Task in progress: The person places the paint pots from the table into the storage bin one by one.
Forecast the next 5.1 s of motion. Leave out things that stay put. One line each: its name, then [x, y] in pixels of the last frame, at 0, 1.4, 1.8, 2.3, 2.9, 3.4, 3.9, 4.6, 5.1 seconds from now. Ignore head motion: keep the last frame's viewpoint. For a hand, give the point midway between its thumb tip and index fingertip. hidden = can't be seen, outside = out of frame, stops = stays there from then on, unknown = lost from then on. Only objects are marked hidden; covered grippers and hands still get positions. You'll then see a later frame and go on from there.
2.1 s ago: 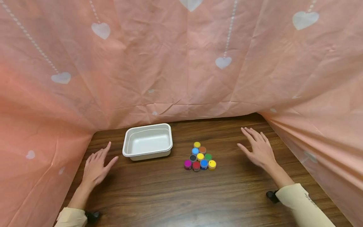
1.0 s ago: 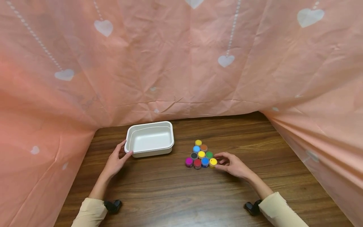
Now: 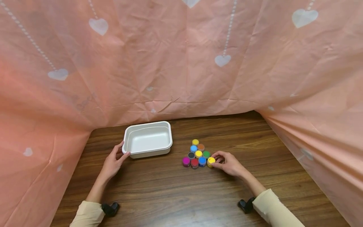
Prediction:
yellow paint pot: [211, 162] [181, 137] [170, 136] [157, 135] [144, 137] [139, 142] [140, 146] [141, 148] [142, 148]
white storage bin: [147, 139] [151, 141] [151, 141] [151, 143] [151, 148] [153, 149] stops
left hand: [130, 147] [134, 147] [134, 147] [133, 150] [133, 155] [135, 156] [136, 158] stops
right hand: [215, 161] [185, 137] [174, 136] [161, 135] [147, 137] [143, 142] [144, 146] stops

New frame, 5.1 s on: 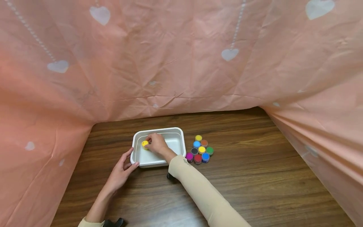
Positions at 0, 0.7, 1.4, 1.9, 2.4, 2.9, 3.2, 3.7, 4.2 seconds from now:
right hand: [148, 144] [150, 142] [162, 139] [192, 134] [210, 137] [214, 145] [213, 147] stops

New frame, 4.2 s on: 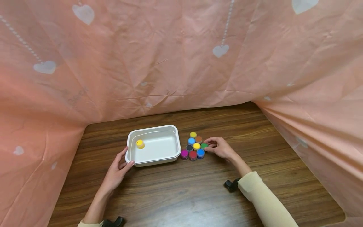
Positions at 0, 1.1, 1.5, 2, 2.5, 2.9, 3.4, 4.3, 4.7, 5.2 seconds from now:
green paint pot: [204, 146] [206, 143] [204, 139] [195, 138] [183, 137] [165, 137] [150, 139] [138, 146] [139, 148] [140, 149]
right hand: [207, 146] [209, 141] [207, 138] [199, 137] [186, 136] [169, 136] [153, 138] [141, 146] [143, 148] [143, 149]

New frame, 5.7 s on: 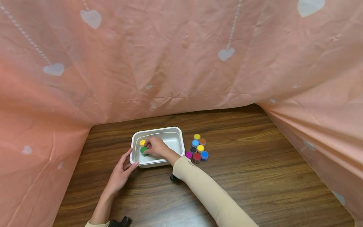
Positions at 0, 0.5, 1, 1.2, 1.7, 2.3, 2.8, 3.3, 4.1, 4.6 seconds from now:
right hand: [148, 150] [147, 150] [149, 148] [150, 145] [169, 144] [200, 146] [208, 151] [207, 154] [208, 154] [209, 151]

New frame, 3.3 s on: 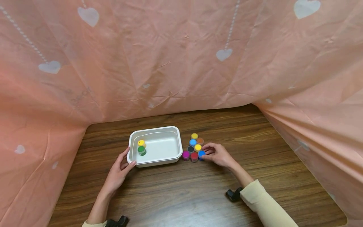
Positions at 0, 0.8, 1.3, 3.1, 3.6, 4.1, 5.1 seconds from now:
dark blue paint pot: [202, 155] [202, 155] [203, 151] hidden [150, 147] [143, 150] [143, 156]

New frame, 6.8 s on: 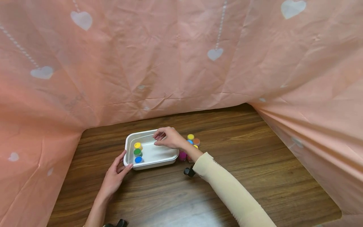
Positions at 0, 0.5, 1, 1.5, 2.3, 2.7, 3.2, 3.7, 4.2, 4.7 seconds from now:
right hand: [157, 141] [181, 134] [198, 135] [201, 139] [199, 141] [200, 140] [199, 140] [199, 141] [200, 138] [200, 136]

